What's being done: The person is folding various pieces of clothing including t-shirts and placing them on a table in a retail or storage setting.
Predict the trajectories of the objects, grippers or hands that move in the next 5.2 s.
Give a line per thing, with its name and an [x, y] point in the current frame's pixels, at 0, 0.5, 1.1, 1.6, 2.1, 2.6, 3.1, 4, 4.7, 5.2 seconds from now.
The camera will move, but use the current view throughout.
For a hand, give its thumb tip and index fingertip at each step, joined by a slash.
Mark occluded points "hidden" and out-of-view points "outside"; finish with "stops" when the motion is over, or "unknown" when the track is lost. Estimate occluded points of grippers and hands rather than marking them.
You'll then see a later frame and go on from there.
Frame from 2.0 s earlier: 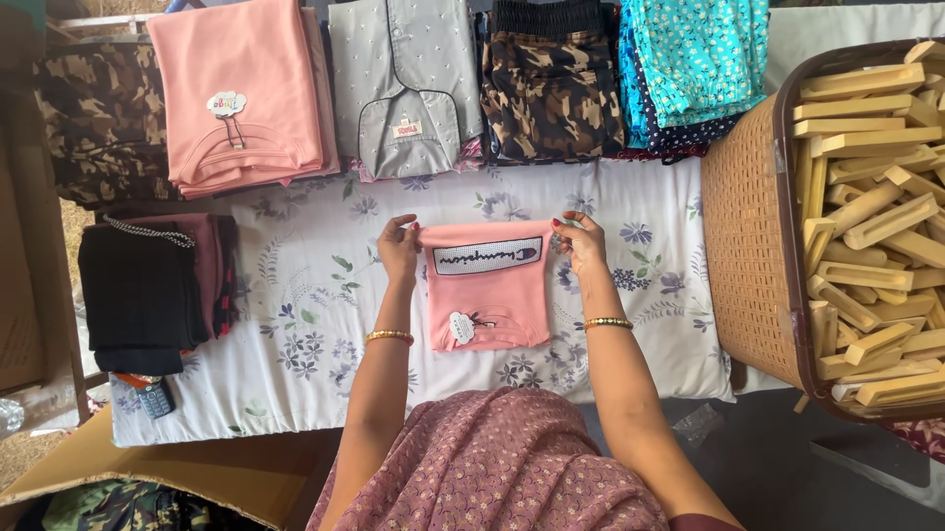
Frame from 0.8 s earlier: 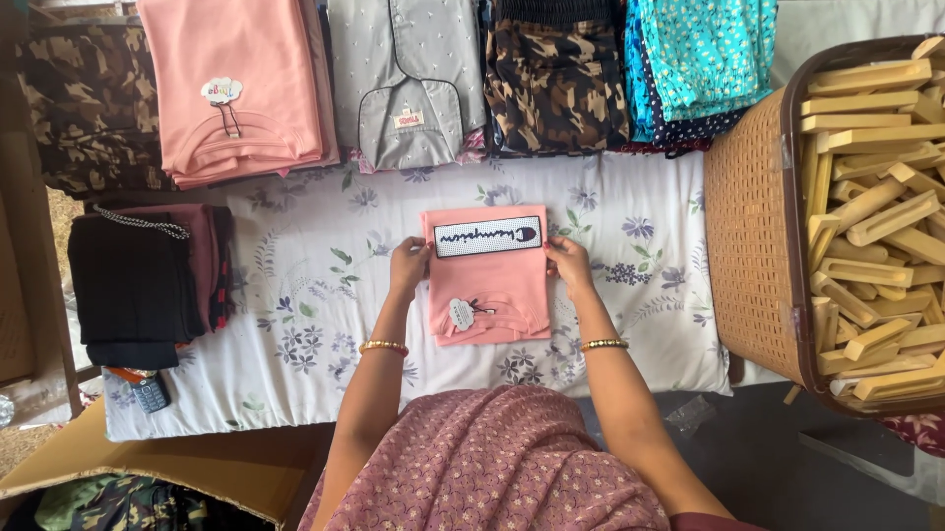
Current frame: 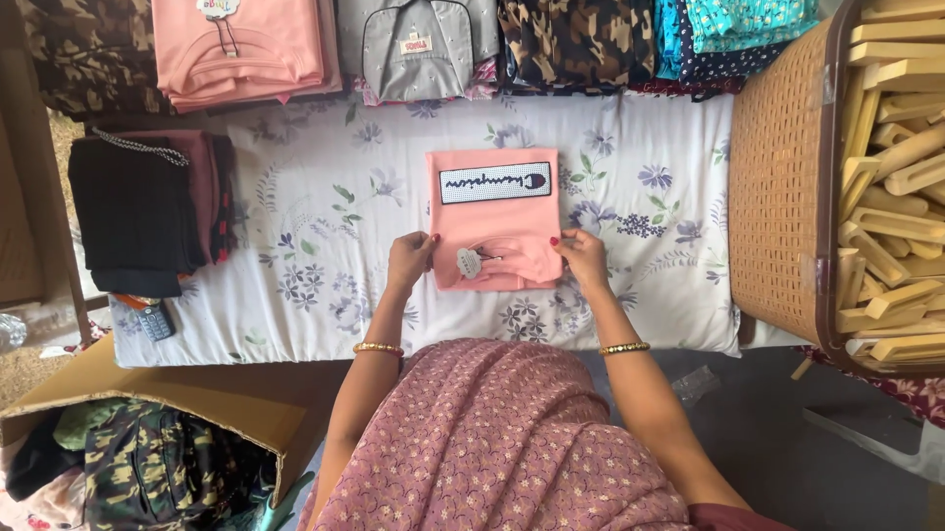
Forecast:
pink Champion t-shirt: [495, 218] [495, 228] [497, 230] [494, 218] [493, 222] [486, 225] [490, 225] [505, 224] [446, 233] outside
left hand: [436, 236]/[436, 251] [438, 265]/[435, 279] [434, 226]/[437, 243] [430, 184]/[429, 196] [431, 167]/[425, 175] [470, 203]/[463, 168] [453, 253]/[441, 211] [465, 259]/[444, 241] [398, 237]/[394, 206] outside
right hand: [552, 241]/[554, 240] [554, 267]/[555, 264] [564, 231]/[557, 234] [563, 184]/[555, 191] [554, 163]/[554, 171] [501, 194]/[513, 160] [533, 253]/[545, 215] [552, 268]/[567, 233] [516, 246]/[502, 189] outside

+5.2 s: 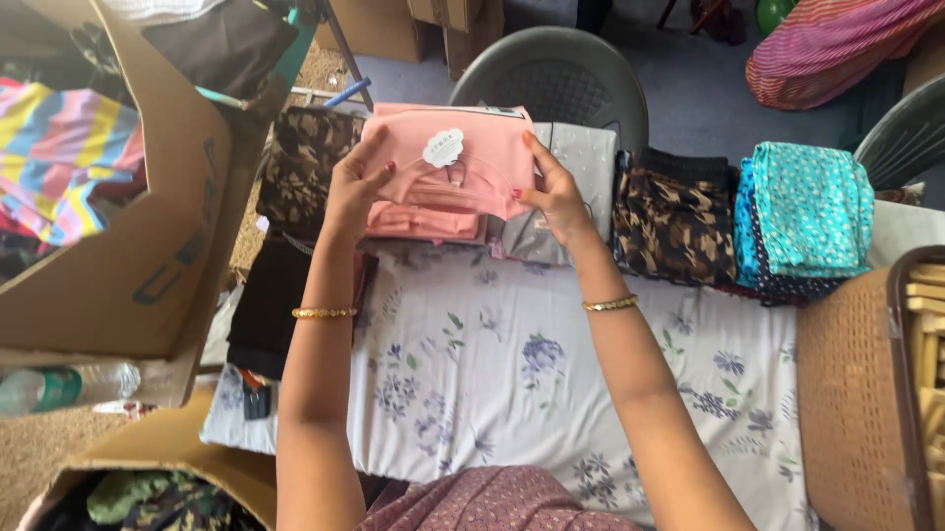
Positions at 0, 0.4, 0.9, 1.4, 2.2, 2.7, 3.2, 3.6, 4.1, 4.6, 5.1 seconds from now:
pink Champion t-shirt: [447, 156] [435, 173] [428, 180] stops
pink, yellow and blue striped t-shirt: [62, 155] [62, 155] [62, 155] [9, 160] [387, 328] [547, 367] [623, 394] [590, 394] [565, 377] [586, 325] [543, 428]
left hand: [395, 172]/[388, 134] [388, 211]/[380, 190] [301, 214]/[291, 197] [51, 225]/[44, 213] [619, 430]/[627, 408] [564, 394]/[555, 356] [470, 328]/[466, 319] [413, 319]/[413, 322] [455, 202]/[442, 219] [418, 199]/[420, 221] [447, 381]/[427, 351]
right hand: [517, 202]/[524, 139] [478, 225]/[486, 191] [508, 306]/[512, 278] [559, 389]/[562, 362] [569, 416]/[593, 373] [681, 406]/[675, 399] [807, 397]/[804, 379] [846, 417]/[849, 409] [771, 340]/[775, 340] [810, 358]/[813, 350] [659, 430]/[682, 427]

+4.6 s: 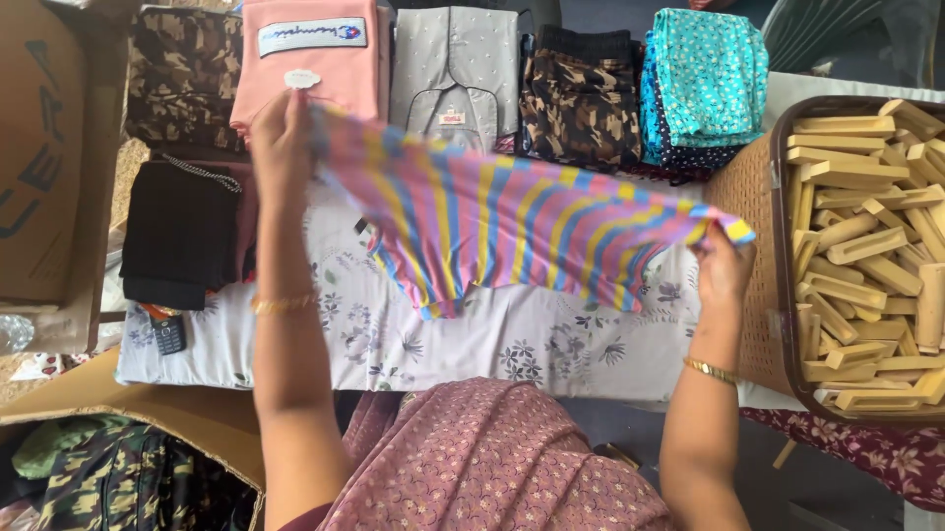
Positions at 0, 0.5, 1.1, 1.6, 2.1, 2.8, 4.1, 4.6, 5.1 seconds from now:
pink, yellow and blue striped t-shirt: [509, 221] [491, 331] [488, 178] [477, 255] [470, 257] [469, 261] [464, 252] [463, 253] [458, 276]
left hand: [302, 96]/[312, 123] [391, 298]/[367, 273] [369, 208]/[348, 185] [346, 312]/[343, 299] [330, 283]/[323, 276] [304, 338]/[292, 331] [322, 300]/[316, 303] [300, 306]/[292, 300] [295, 344]/[304, 334]
right hand: [713, 223]/[717, 216] [595, 316]/[615, 311] [641, 237]/[651, 228] [615, 331]/[616, 321] [609, 306]/[615, 300] [688, 412]/[707, 438] [581, 299]/[611, 280] [596, 316]/[603, 310] [594, 349]/[599, 342]

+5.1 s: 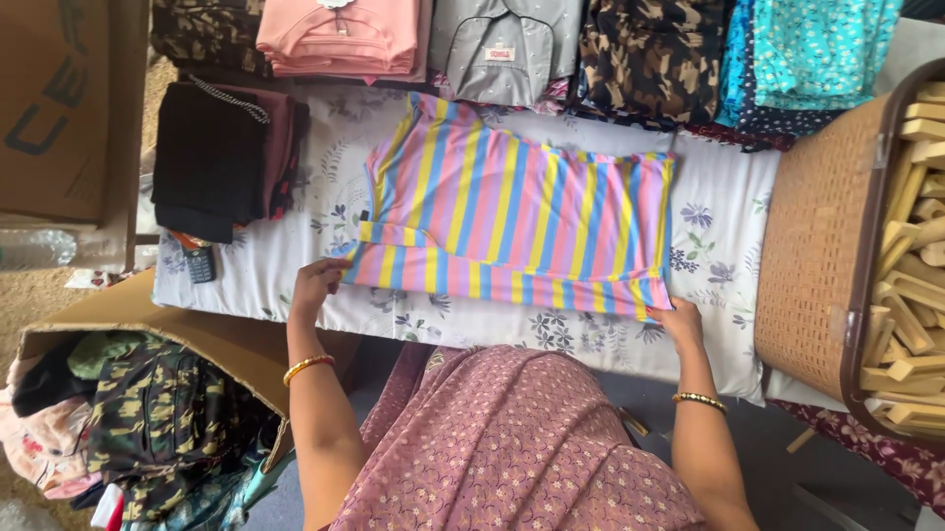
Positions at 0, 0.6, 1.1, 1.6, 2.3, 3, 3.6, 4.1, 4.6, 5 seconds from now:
pink, yellow and blue striped t-shirt: [509, 218] [522, 224] [523, 216] [515, 214] [515, 218] [507, 238] [531, 236] [532, 239] [518, 250] [525, 246]
left hand: [340, 273]/[350, 264] [438, 240]/[433, 211] [382, 236]/[379, 222] [392, 229]/[381, 204] [375, 262]/[335, 239] [359, 277]/[337, 244] [410, 169]/[405, 153] [435, 127]/[423, 111] [405, 195]/[402, 186] [385, 196]/[387, 190]
right hand: [648, 311]/[654, 303] [588, 292]/[594, 263] [631, 287]/[630, 268] [637, 293]/[647, 284] [654, 312]/[684, 301] [666, 313]/[680, 300] [681, 213]/[690, 195] [680, 172]/[679, 160] [687, 240]/[683, 235] [691, 225]/[690, 220]

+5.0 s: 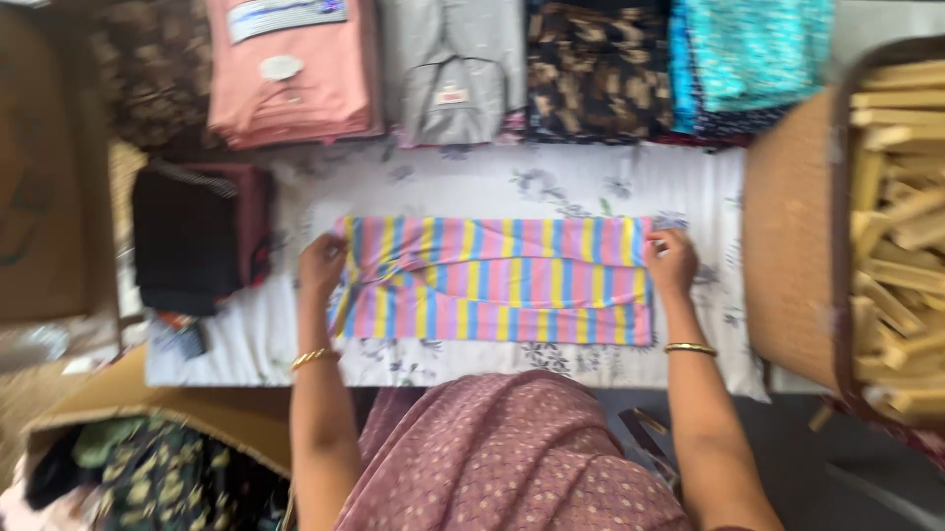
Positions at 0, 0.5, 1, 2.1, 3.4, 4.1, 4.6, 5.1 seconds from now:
pink, yellow and blue striped t-shirt: [495, 279] [501, 288] [499, 268] [484, 266] [478, 274] [469, 274] stops
left hand: [345, 250]/[346, 244] [351, 233]/[348, 224] [375, 229]/[370, 205] [352, 276]/[346, 261] [535, 295]/[536, 263] [560, 323]/[564, 292] [612, 358]/[631, 320] [628, 353]/[624, 331]
right hand: [651, 244]/[648, 239] [641, 251]/[649, 240] [631, 234]/[636, 209] [654, 276]/[653, 265] [632, 273]/[646, 269] [578, 299]/[582, 279] [608, 246]/[616, 243] [631, 268]/[609, 256]

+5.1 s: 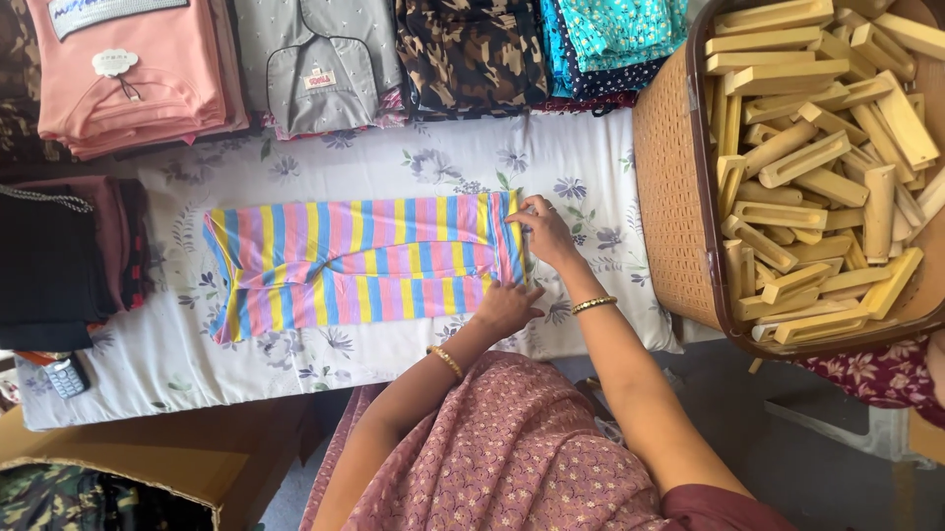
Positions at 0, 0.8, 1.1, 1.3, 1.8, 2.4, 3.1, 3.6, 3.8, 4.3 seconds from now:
pink, yellow and blue striped t-shirt: [369, 263] [336, 269] [275, 269] [255, 273] [261, 267] [223, 251] [392, 152] [422, 225] [427, 229] [432, 232]
left hand: [542, 313]/[538, 292] [430, 301]/[422, 287] [297, 317]/[280, 304] [236, 327]/[220, 315] [207, 318]/[193, 321] [149, 302]/[135, 289] [307, 184]/[307, 172] [356, 292]/[373, 285] [352, 242]/[362, 231] [376, 177]/[369, 170]
right hand: [534, 228]/[510, 219] [439, 201]/[433, 196] [304, 207]/[306, 199] [225, 213]/[225, 205] [194, 216]/[180, 204] [294, 204]/[285, 188] [476, 167]/[479, 154] [488, 284]/[477, 282] [501, 234]/[494, 227] [484, 169]/[492, 159]

